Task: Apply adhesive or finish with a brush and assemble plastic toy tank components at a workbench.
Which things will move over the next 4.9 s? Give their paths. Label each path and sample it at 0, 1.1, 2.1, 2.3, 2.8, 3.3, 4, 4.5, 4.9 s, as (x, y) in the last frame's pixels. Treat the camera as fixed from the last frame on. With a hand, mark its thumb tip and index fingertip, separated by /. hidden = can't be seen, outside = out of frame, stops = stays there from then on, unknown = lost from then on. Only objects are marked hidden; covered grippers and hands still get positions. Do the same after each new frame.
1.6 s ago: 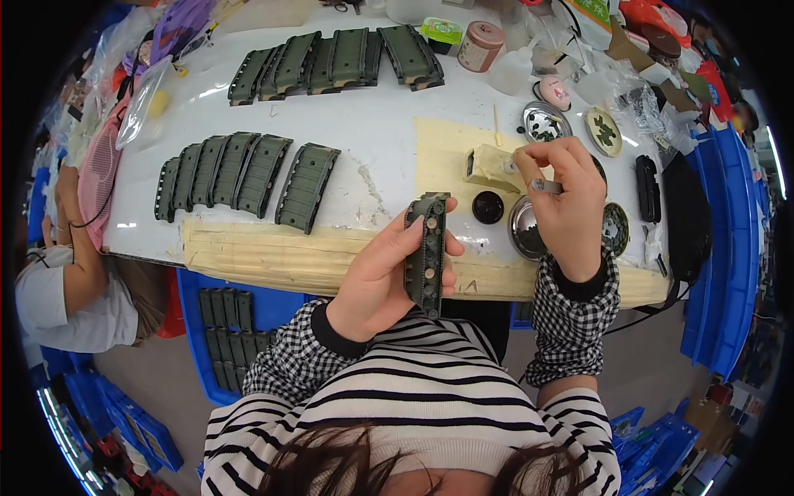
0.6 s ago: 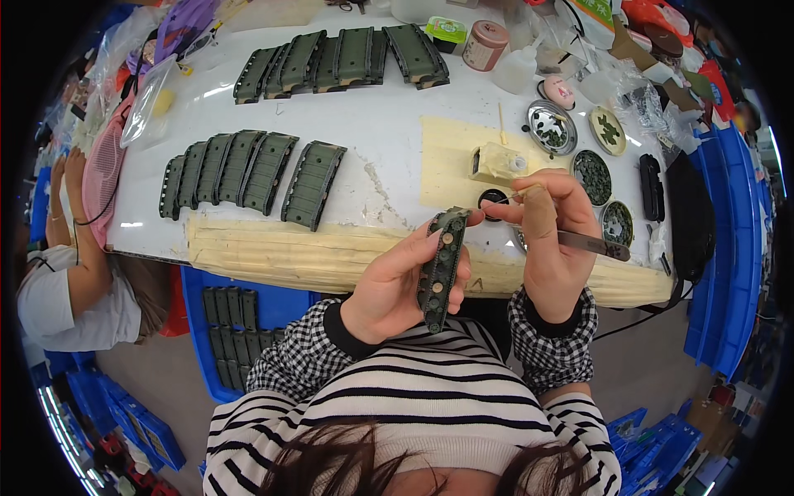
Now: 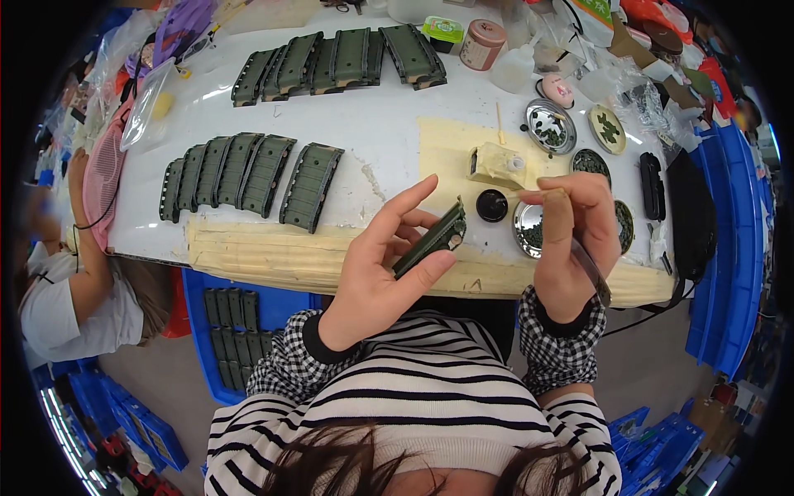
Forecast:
green camouflage toy tank hull: (433, 242) (458, 241) (448, 254) (446, 255) (446, 254) (448, 251) (445, 253) (360, 192) (341, 174)
metal tweezers: (583, 259) (533, 206) (524, 296) (521, 295) (522, 299) (522, 290) (526, 295) (544, 305) (560, 317)
left hand: (447, 259)/(427, 180) (424, 258)/(445, 222) (401, 236)/(455, 236) (401, 237)/(455, 238) (406, 236)/(457, 234) (412, 245)/(451, 233) (446, 278)/(449, 215) (375, 204)/(338, 175) (339, 178)/(324, 164)
right hand: (544, 192)/(544, 181) (533, 161)/(536, 151) (457, 274)/(476, 235) (458, 273)/(472, 237) (458, 273)/(470, 238) (456, 271)/(471, 233) (462, 279)/(478, 226) (492, 259)/(499, 233) (550, 278)/(517, 241)

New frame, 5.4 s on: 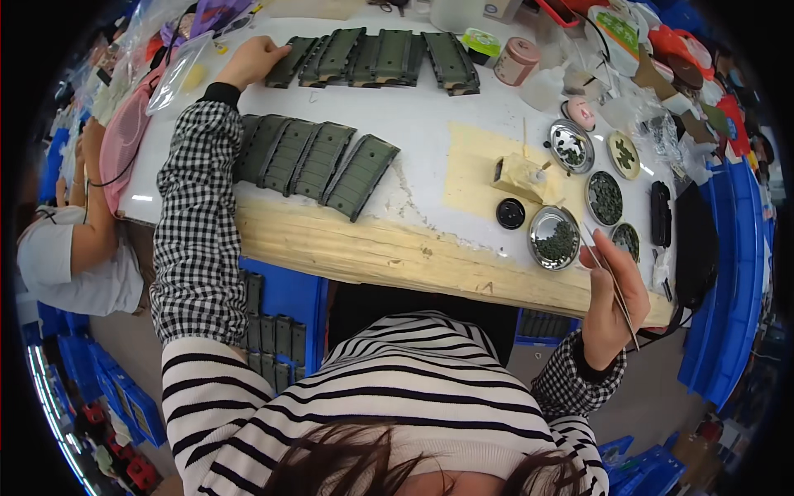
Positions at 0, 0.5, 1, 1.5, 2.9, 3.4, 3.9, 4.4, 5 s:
green camouflage toy tank hull: (289, 62) (310, 145) (448, 233) (464, 246) (481, 257) (479, 256) (460, 233) (428, 224) hidden
metal tweezers: (613, 285) (597, 261) (597, 260) (595, 258) (518, 326) (516, 325) (594, 260) (562, 240) (558, 281)
left hand: (288, 47)/(271, 56) (285, 131)/(315, 109) (446, 235)/(457, 215) (462, 239)/(467, 253) (473, 222)/(484, 246) (473, 222)/(483, 249) (467, 249)/(445, 170) (439, 226)/(436, 191) unknown
right hand: (591, 262)/(599, 234) (573, 241)/(571, 236) (575, 238)/(572, 234) (569, 237)/(569, 232) (493, 290)/(489, 267) (493, 290)/(489, 267) (561, 236)/(545, 229) (531, 220)/(526, 220) (521, 265)/(507, 248)

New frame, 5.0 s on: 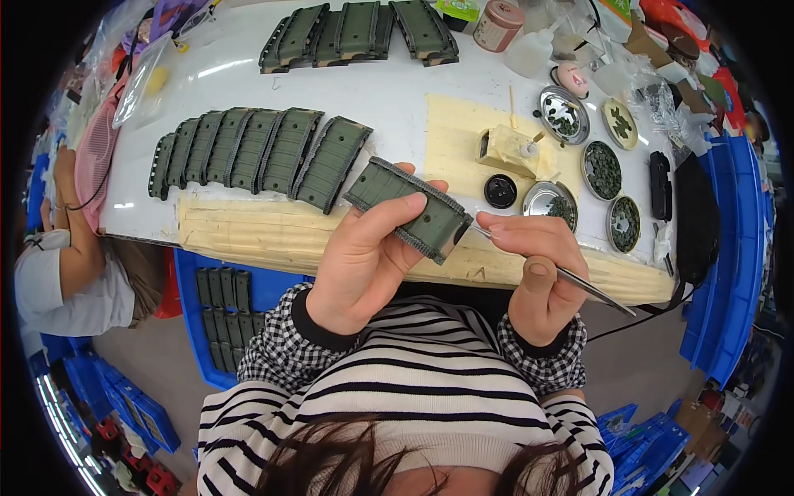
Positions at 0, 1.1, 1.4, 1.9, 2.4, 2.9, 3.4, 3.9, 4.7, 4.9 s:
green camouflage toy tank hull: hidden (410, 215) (410, 218) (411, 222) (411, 218) (443, 240) (478, 264) (476, 260) (452, 236) (425, 206)
metal tweezers: (557, 270) (540, 288) (540, 295) (540, 301) (601, 240) (596, 230) (549, 309) (571, 249) (589, 227) (558, 215)
right hand: (514, 254)/(497, 234) (488, 265)/(486, 245) (485, 274)/(485, 251) (487, 280)/(487, 260) (574, 218)/(571, 213) (570, 211)/(566, 208) (487, 302)/(500, 253) (539, 238)/(507, 241) (564, 207)/(536, 203) (520, 197)/(516, 193)

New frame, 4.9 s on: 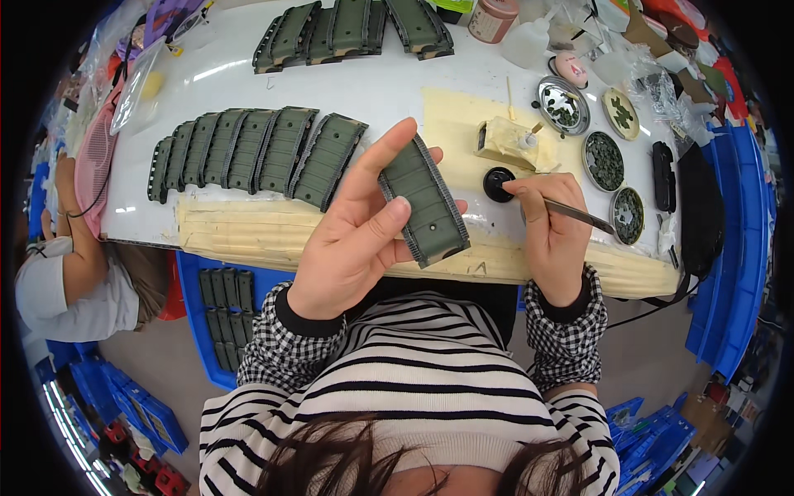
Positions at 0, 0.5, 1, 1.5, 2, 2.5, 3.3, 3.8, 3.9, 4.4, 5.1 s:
green camouflage toy tank hull: (422, 201) (417, 192) (423, 192) (421, 190) (421, 190) (423, 184) (457, 168) (455, 163) (455, 162) (461, 307) (430, 242)
metal tweezers: (560, 207) (588, 279) (542, 282) (527, 296) (525, 305) (539, 286) (548, 220) (544, 212) (544, 212) (540, 290) hidden
left hand: (403, 196)/(404, 126) (390, 176)/(401, 135) (398, 180)/(407, 140) (400, 182)/(406, 142) (399, 186)/(408, 146) (394, 171)/(412, 137) (390, 121)/(454, 156) (398, 132)/(467, 158) (397, 133)/(464, 157) (432, 335)/(482, 203) (445, 272)/(452, 227)
right hand: (520, 190)/(516, 186) (526, 252)/(516, 237) (480, 263)/(468, 243) (459, 278)/(461, 247) (459, 285)/(461, 251) (520, 299)/(497, 245) (476, 189)/(519, 177) (477, 167)/(513, 156) (476, 168)/(513, 157) (474, 305)/(506, 282) (596, 150)/(603, 151)

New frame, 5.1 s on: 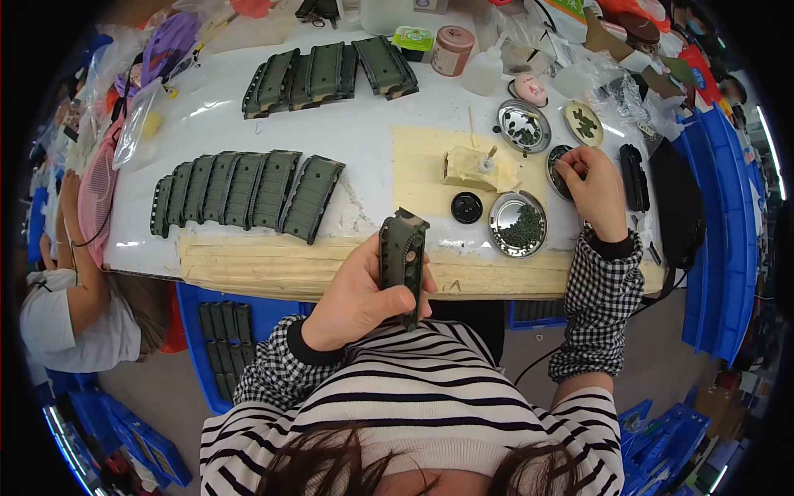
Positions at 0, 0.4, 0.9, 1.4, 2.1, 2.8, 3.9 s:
green camouflage toy tank hull: (403, 264) (406, 258) (416, 254) (414, 258) (405, 260) (422, 264) (409, 260)
metal tweezers: hidden hidden (570, 272) (518, 285) (509, 310) (475, 300) hidden
left hand: (417, 289)/(424, 250) (410, 256)/(417, 221) (420, 250)/(444, 242) (414, 247)/(435, 257) (422, 266)/(427, 213) (425, 283)/(404, 201) (418, 269)/(387, 188)
right hand: (562, 163)/(570, 163) (563, 163)/(568, 162) (510, 239)/(516, 228) (441, 268)/(433, 254) (461, 253)/(467, 238) (471, 248)/(460, 225) (599, 220)/(602, 222)

